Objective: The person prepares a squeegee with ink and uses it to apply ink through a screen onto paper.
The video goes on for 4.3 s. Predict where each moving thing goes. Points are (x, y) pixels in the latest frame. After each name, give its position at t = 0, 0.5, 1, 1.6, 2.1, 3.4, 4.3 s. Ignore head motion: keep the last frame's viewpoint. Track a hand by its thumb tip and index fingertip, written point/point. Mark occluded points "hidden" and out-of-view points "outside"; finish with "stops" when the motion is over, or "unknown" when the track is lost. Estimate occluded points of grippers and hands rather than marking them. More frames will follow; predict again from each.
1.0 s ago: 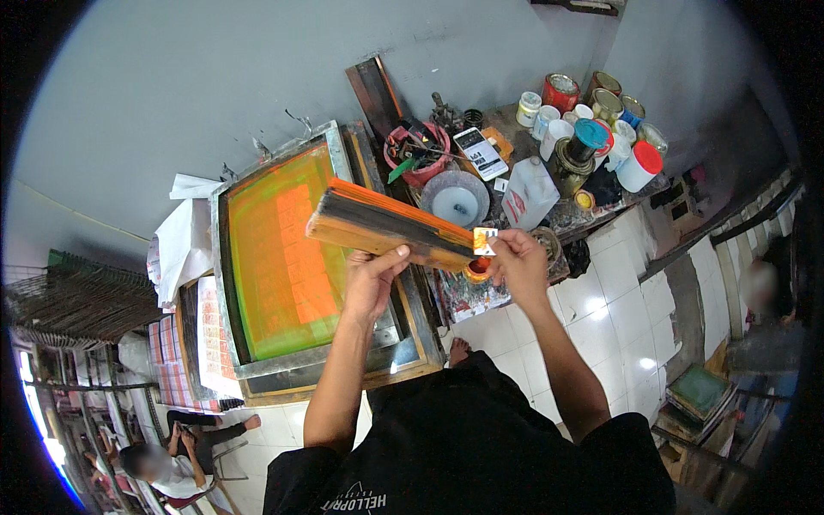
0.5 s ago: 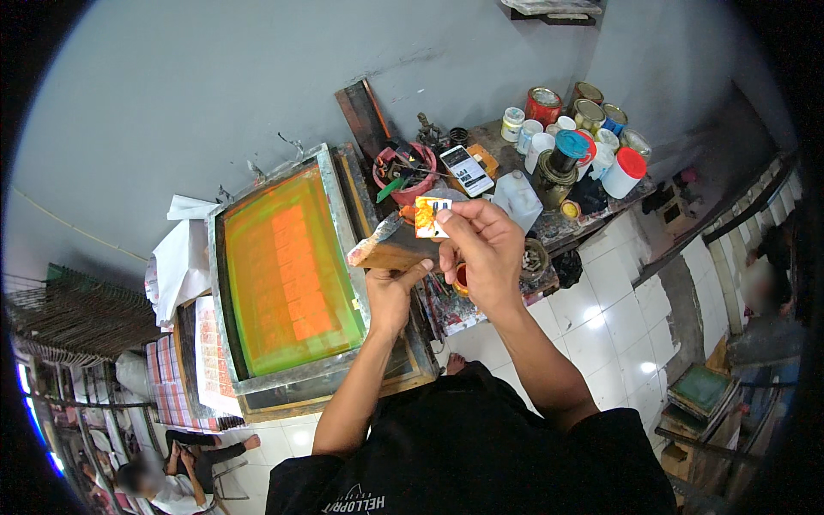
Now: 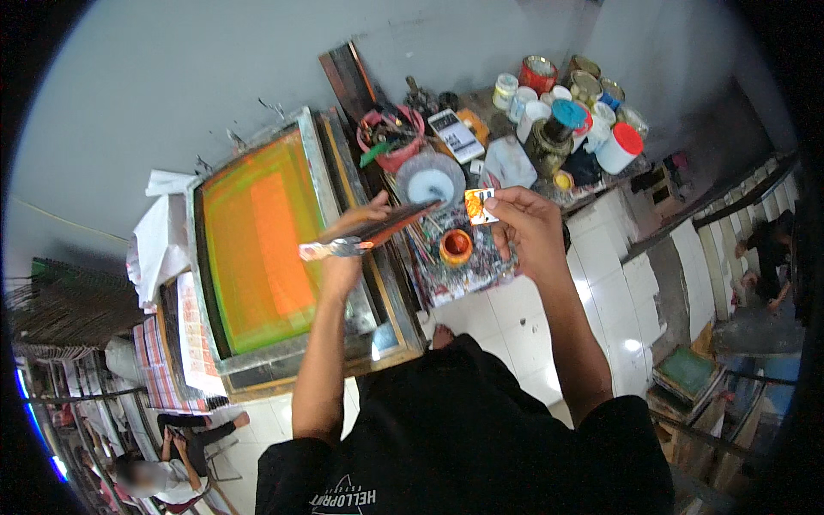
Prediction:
wooden squeegee with orange blade: (369, 232) (404, 258) (398, 260) (401, 247) (368, 264) (382, 275) (388, 265)
small ink-stained card: (482, 206) (464, 249) (472, 239) (426, 294) (492, 215) (449, 249) (462, 244)
left hand: (390, 237)/(383, 216) (408, 254)/(415, 242) (400, 250)/(409, 239) (402, 240)/(408, 228) (361, 257)/(374, 239) (387, 262)/(396, 251) (389, 259)/(398, 249)
right hand: (491, 204)/(487, 206) (475, 270)/(472, 260) (480, 243)/(479, 240) (452, 290)/(439, 279) (503, 217)/(499, 208) (455, 240)/(448, 238) (474, 254)/(471, 245)

